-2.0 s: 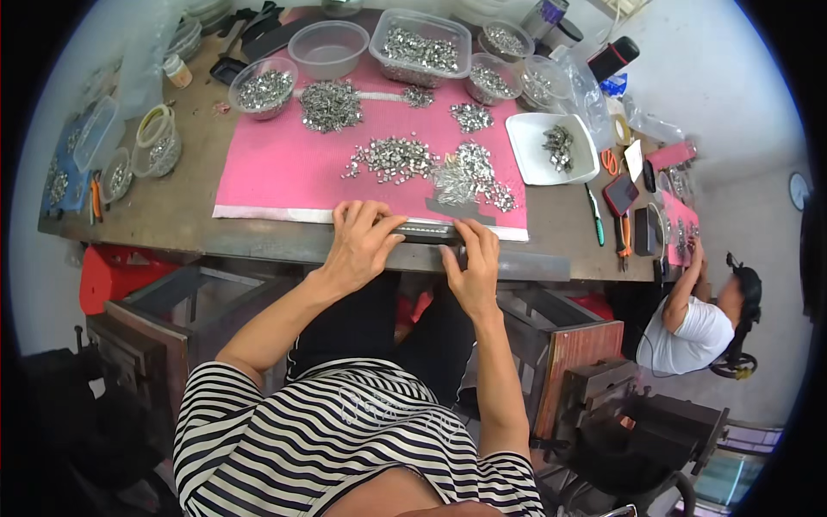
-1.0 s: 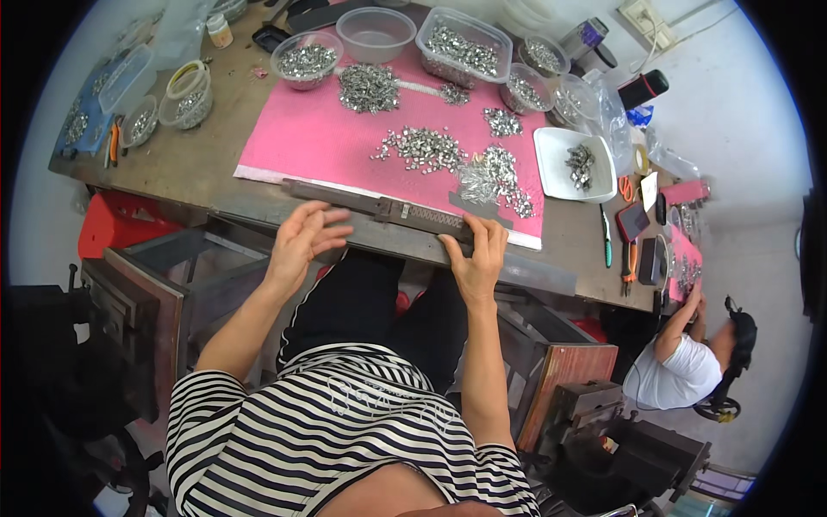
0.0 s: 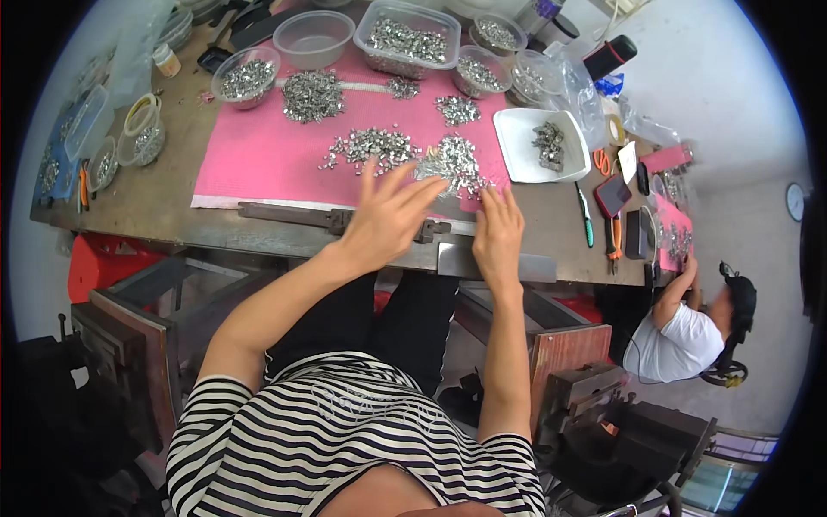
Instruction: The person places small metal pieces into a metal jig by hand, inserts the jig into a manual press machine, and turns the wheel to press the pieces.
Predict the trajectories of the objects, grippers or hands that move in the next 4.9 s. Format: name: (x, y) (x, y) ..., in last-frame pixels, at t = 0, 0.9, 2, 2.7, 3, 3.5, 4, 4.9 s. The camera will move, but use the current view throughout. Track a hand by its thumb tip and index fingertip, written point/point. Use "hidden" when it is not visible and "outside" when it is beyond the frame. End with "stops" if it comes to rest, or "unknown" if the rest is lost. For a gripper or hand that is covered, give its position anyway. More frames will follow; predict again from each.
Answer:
left hand: (422, 214)/(442, 181) (460, 200)/(458, 193) (441, 205)/(437, 203) (390, 198)/(389, 193) (391, 198)/(387, 191) (386, 193)/(384, 188) (399, 225)/(398, 216) (415, 228)/(409, 210)
right hand: (480, 213)/(484, 189) (479, 210)/(480, 206) (478, 213)/(480, 210) (413, 228)/(416, 221) (412, 230)/(412, 221) (480, 215)/(484, 210) (417, 225)/(421, 221) (486, 178)/(487, 172)

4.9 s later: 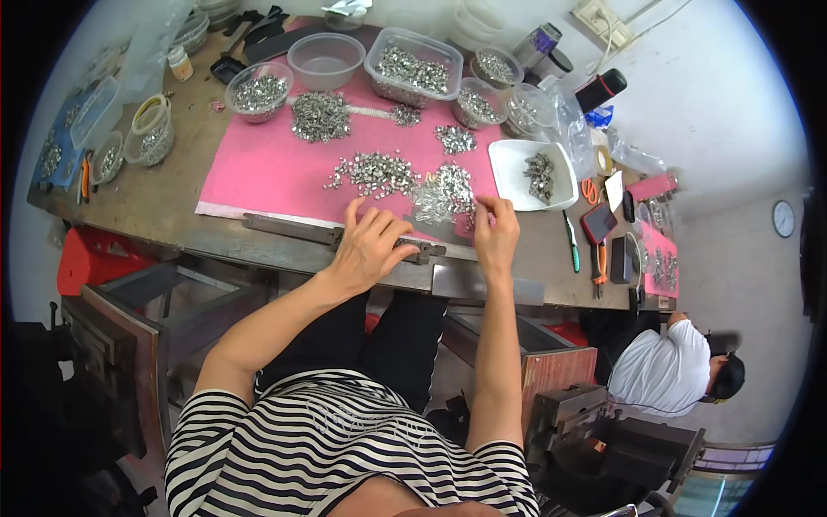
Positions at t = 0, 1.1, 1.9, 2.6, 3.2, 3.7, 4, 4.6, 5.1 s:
handful of small silver metal pieces: hidden hidden hidden hidden (276, 89) (360, 188) (362, 182) (348, 191) hidden
left hand: (412, 249)/(407, 232) (390, 247)/(391, 241) (385, 237)/(385, 225) (287, 84)/(282, 86) (283, 65)/(276, 80) (376, 194)/(356, 192) (374, 203)/(357, 194) (358, 173)/(343, 172) (331, 189)/(327, 179)
right hand: (481, 205)/(482, 199) (423, 251)/(428, 245) (428, 242)/(428, 236) (430, 246)/(429, 242) (428, 244)/(428, 241) (428, 242)/(427, 237) (427, 244)/(427, 240) (365, 205)/(363, 200) (369, 209)/(365, 202)

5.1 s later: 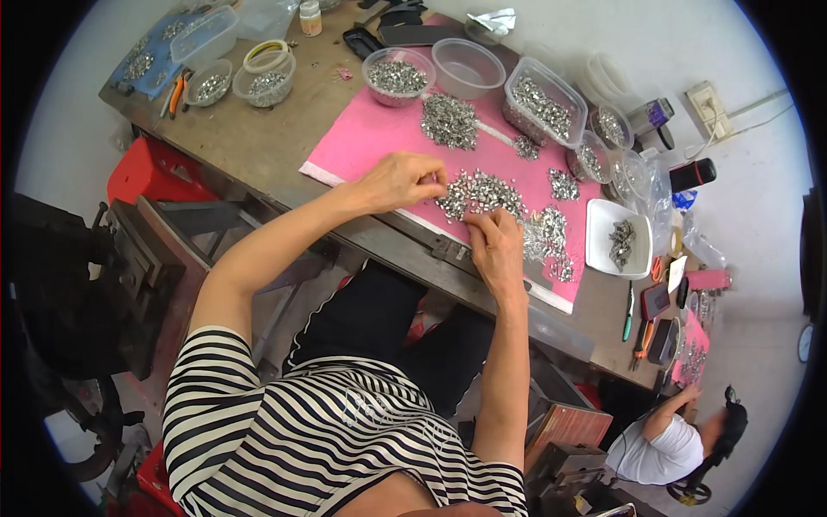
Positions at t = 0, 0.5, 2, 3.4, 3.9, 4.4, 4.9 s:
left hand: (444, 195)/(440, 184) (426, 205)/(426, 198) (463, 258)/(462, 251) (440, 217)/(434, 217) (450, 228)/(449, 225) (470, 261)/(472, 254) (431, 215)/(437, 201)
right hand: (470, 226)/(469, 218) (463, 219)/(468, 218) (481, 227)/(471, 214) (484, 234)/(488, 233) (483, 239)/(479, 234) (485, 242)/(490, 236) (482, 264)/(488, 259)

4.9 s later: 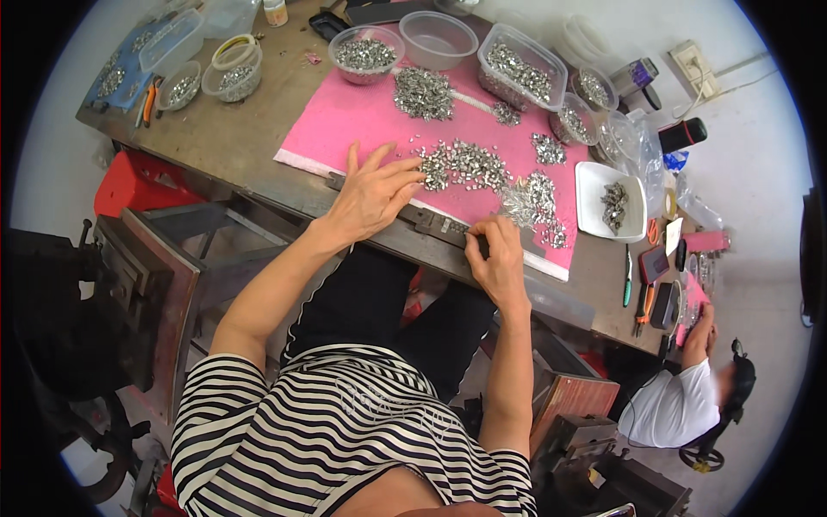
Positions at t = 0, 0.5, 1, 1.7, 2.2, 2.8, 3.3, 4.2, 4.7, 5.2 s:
left hand: (413, 191)/(419, 176) (417, 186)/(415, 180) (410, 183)/(407, 177) (420, 186)/(415, 182) (415, 186)/(416, 181) (412, 187)/(409, 183) (441, 208)/(441, 203) (449, 238)/(456, 232) (441, 231)/(441, 224) (458, 236)/(461, 229)
right hand: (471, 236)/(476, 231) (471, 228)/(472, 222) (456, 196)/(455, 189) (459, 192)/(455, 184) (458, 192)/(457, 186) (480, 226)/(485, 223) (474, 241)/(478, 237) (483, 213)/(485, 207) (448, 184)/(452, 181) (483, 237)/(490, 233)

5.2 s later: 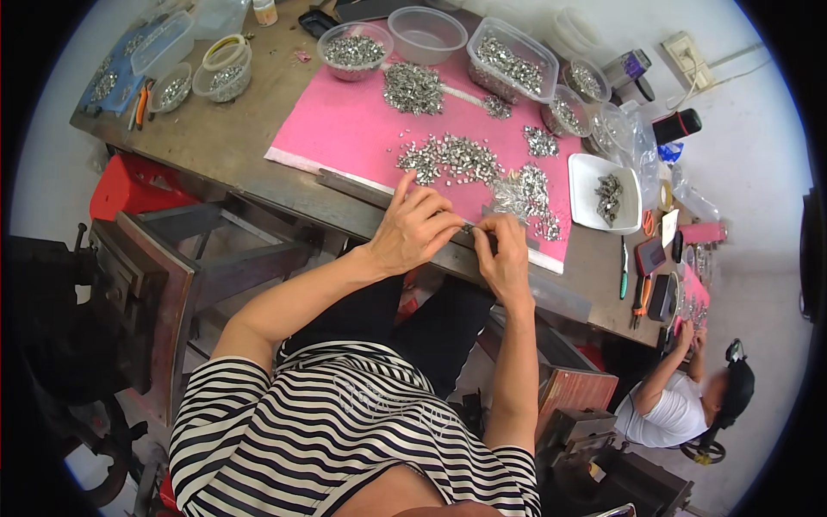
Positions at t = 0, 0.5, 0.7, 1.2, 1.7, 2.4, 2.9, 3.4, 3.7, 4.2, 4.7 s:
left hand: (451, 230)/(454, 223) (442, 226)/(445, 213) (419, 224)/(417, 204) (415, 235)/(409, 221) (435, 209)/(434, 196) (451, 183)/(448, 175) (456, 185)/(451, 176) (442, 223)/(441, 213) stops
right hand: (476, 230)/(483, 226) (489, 245)/(493, 236) (484, 254)/(500, 238) (483, 259)/(498, 251) (490, 224)/(493, 212) (469, 181)/(469, 174) (469, 185)/(473, 182) (459, 223)/(462, 220) (467, 222)/(467, 217) (475, 203)/(473, 184) (482, 199)/(483, 194)

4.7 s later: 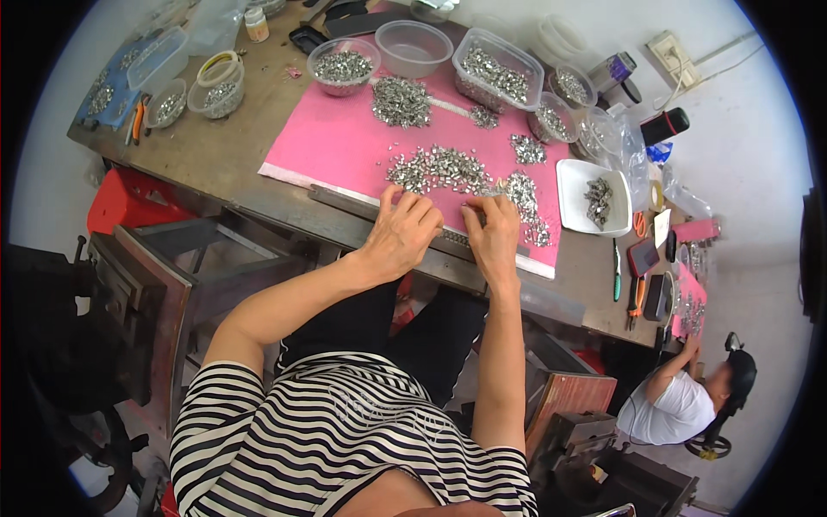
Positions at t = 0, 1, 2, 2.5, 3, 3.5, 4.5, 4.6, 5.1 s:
left hand: (433, 229)/(435, 224) (436, 230)/(437, 213) (432, 201)/(430, 195) (446, 239)/(443, 230) (433, 206)/(432, 201) (452, 243)/(456, 234) (441, 217)/(439, 211) (439, 209)/(435, 203) (447, 198)/(441, 191)
right hand: (470, 208)/(472, 202) (472, 212)/(471, 193) (464, 195)/(465, 192) (460, 234)/(461, 230) (468, 228)/(467, 223) (477, 217)/(476, 210) (464, 195)/(467, 195) (470, 208)/(472, 208) (469, 234)/(470, 229)

